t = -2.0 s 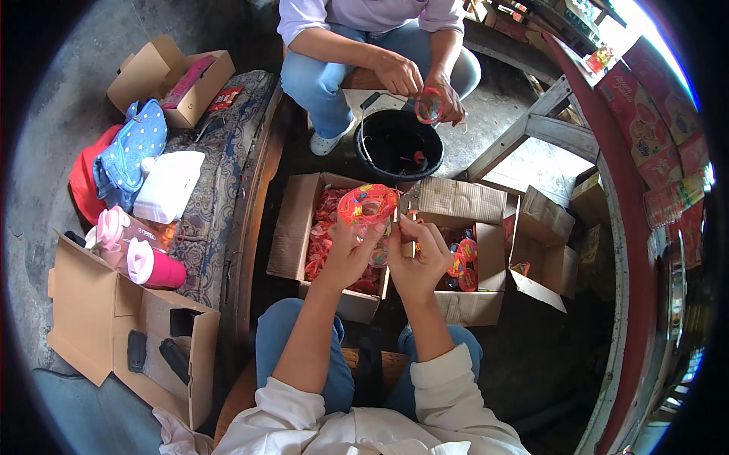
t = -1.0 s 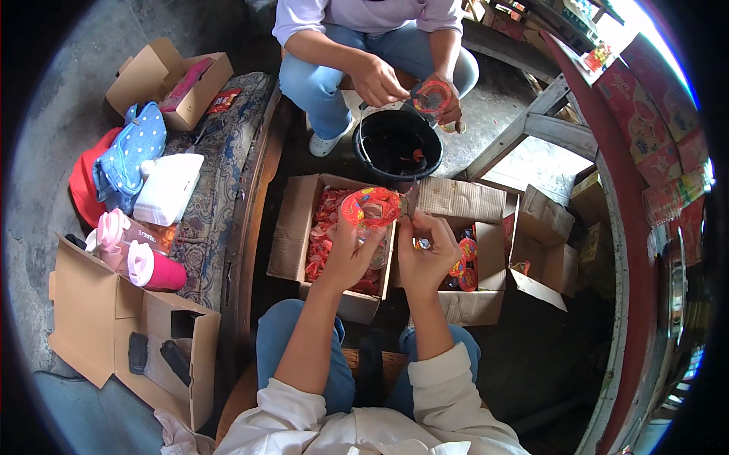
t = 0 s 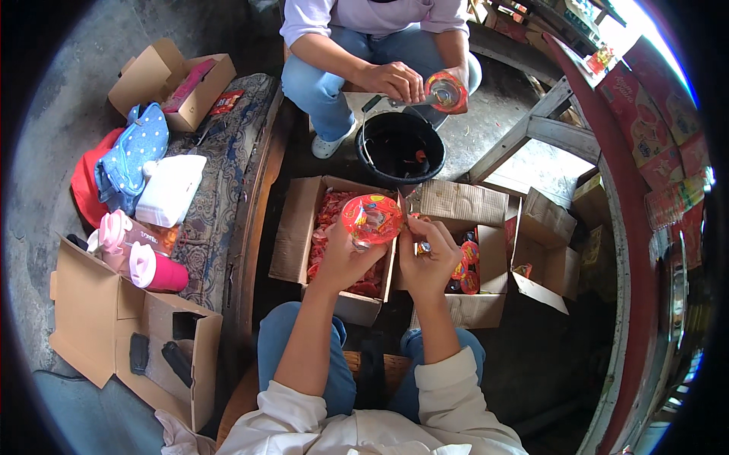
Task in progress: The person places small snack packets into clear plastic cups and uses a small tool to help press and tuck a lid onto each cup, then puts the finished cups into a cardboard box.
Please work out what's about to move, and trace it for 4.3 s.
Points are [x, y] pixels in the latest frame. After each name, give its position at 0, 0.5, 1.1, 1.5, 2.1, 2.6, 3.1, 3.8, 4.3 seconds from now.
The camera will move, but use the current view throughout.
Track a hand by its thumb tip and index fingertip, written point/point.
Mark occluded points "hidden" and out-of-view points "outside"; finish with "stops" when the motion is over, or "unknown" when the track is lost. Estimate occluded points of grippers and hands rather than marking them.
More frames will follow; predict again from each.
clear plastic cup with red printed lid: [371, 222] [374, 228] [379, 237] [377, 223] [377, 231] [374, 225] [372, 220] [379, 226] [377, 231]
left hand: [385, 244]/[380, 211] [390, 253]/[383, 219] [388, 265]/[377, 216] [392, 250]/[384, 217] [392, 259]/[388, 230] [386, 249]/[374, 208] [388, 245]/[385, 218] [391, 255]/[387, 218] [390, 259]/[386, 223]

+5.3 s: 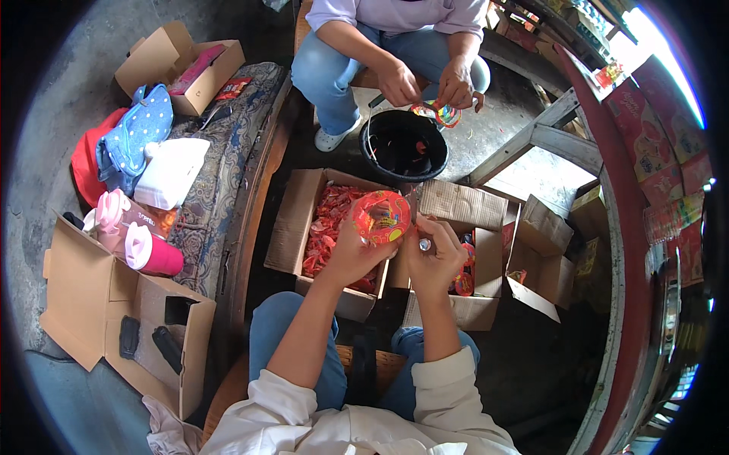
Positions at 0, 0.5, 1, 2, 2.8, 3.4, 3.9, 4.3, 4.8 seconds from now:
clear plastic cup with red printed lid: [379, 221] [381, 226] [381, 225] [372, 213] [378, 216] [385, 223] [323, 194] stops
small knife with dark handle: [413, 213] [415, 215] [416, 213] [404, 214] [412, 213] [418, 210] [391, 218] [394, 217] [398, 216]
left hand: [398, 241]/[389, 205] [395, 250]/[396, 220] [394, 250]/[389, 212] [384, 232]/[375, 203] [392, 240]/[383, 203] [392, 249]/[393, 220] [342, 207]/[325, 181] [336, 203]/[318, 181] [335, 204]/[320, 181]
right hand: [411, 226]/[416, 215] [414, 228]/[417, 217] [412, 226]/[420, 215] [405, 232]/[410, 221] [412, 226]/[417, 215] [416, 224]/[421, 212] [384, 238]/[395, 205] [378, 257]/[370, 224] [381, 253]/[373, 215]

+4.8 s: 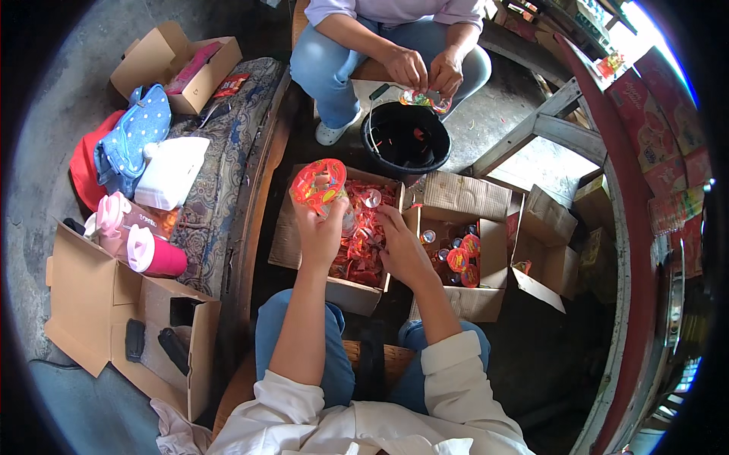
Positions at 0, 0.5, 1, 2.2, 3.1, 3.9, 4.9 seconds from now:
clear plastic cup with red printed lid: [320, 188] [350, 194] [365, 211] [389, 230] [398, 228] [389, 223] [382, 213]
small knife with dark handle: [401, 208] [405, 207] [397, 219] [422, 225] [425, 221] [420, 225] [418, 218]
left hand: [337, 198]/[320, 176] [360, 208]/[342, 178] [379, 231]/[357, 190] [389, 244]/[387, 206] [392, 241]/[397, 207] [390, 238]/[381, 203] [386, 236]/[374, 197]
right hand: [385, 247]/[376, 208] [410, 221]/[425, 186] [412, 230]/[407, 220] [411, 225]/[418, 217] [410, 228]/[419, 228] [411, 225]/[417, 225] [431, 226]/[433, 223]

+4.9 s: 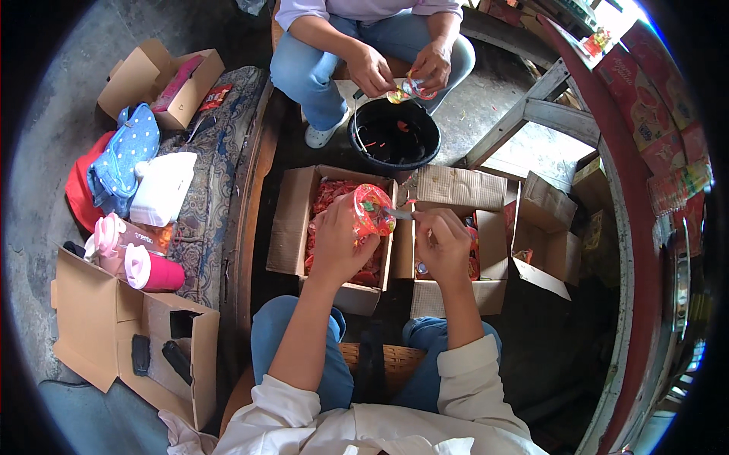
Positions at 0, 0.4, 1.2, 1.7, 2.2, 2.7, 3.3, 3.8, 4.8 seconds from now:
clear plastic cup with red printed lid: [370, 214] [371, 216] [370, 218] [373, 216] [381, 220] [379, 220] [381, 224] [380, 233] [372, 218]
left hand: [376, 236]/[361, 199] [377, 238]/[363, 197] [377, 241]/[361, 203] [378, 240]/[361, 198] [384, 243]/[370, 201] [388, 241]/[368, 200] [388, 243]/[376, 208] [386, 256]/[382, 224] [391, 237]/[370, 202]
right hand: [421, 224]/[422, 221] [411, 227]/[408, 213] [406, 228]/[419, 191] [417, 220]/[414, 212] [407, 221]/[409, 219] [406, 220]/[410, 220] [412, 218]/[414, 216] [413, 218]/[414, 216] [400, 221]/[405, 217]

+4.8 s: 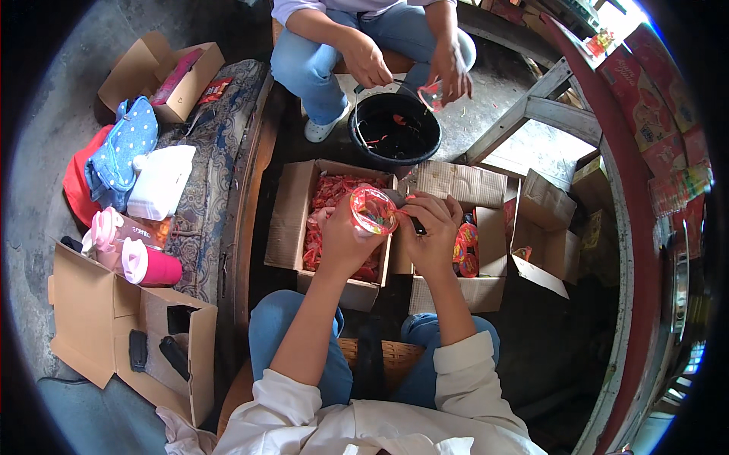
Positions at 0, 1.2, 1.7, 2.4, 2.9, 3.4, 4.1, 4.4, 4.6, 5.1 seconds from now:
clear plastic cup with red printed lid: [372, 213] [345, 210] [313, 197] [351, 202] [355, 204] [366, 214] [370, 222] [369, 219] [371, 218] [377, 220]
small knife with dark handle: [406, 209] [389, 229] [387, 222] [397, 198] [403, 203] [396, 209] [385, 219] [403, 208] [415, 200] [408, 211]
left hand: [392, 232]/[371, 196] [366, 222]/[320, 192] [345, 198]/[316, 183] [373, 220]/[342, 181] [375, 219]/[342, 181] [381, 235]/[360, 194] [382, 244]/[364, 203] [388, 241]/[373, 203] [385, 243]/[370, 201] [384, 244]/[369, 193]
right hand: [401, 215]/[406, 212] [377, 229]/[383, 223] [378, 224]/[383, 216] [402, 223]/[386, 206] [406, 214]/[402, 195] [412, 224]/[407, 213] [403, 230]/[392, 206] [408, 216]/[412, 197] [417, 215]/[416, 205] [400, 219]/[405, 212]

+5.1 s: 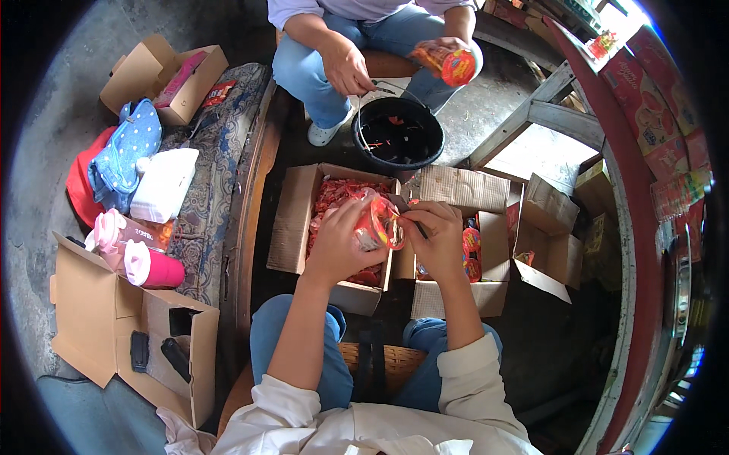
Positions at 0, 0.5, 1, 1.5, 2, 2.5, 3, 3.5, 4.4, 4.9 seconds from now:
small knife with dark handle: [410, 216] [404, 210] [407, 208] [410, 208] [404, 209] [398, 218] [396, 224] [400, 225] [425, 208] [404, 216]
left hand: [386, 249]/[371, 198] [389, 234]/[371, 203] [387, 245]/[373, 212] [386, 252]/[376, 221] [384, 242]/[367, 206] [376, 240]/[364, 205] [375, 248]/[365, 212] [377, 255]/[373, 215] [381, 254]/[377, 219] [388, 257]/[382, 215]
right hand: [402, 224]/[407, 217] [401, 219]/[405, 215] [406, 217]/[410, 213] [410, 215]/[413, 212] [419, 219]/[418, 211] [418, 227]/[413, 219] [409, 235]/[404, 227] [407, 235]/[402, 228] [430, 221]/[430, 214] [406, 229]/[410, 223]

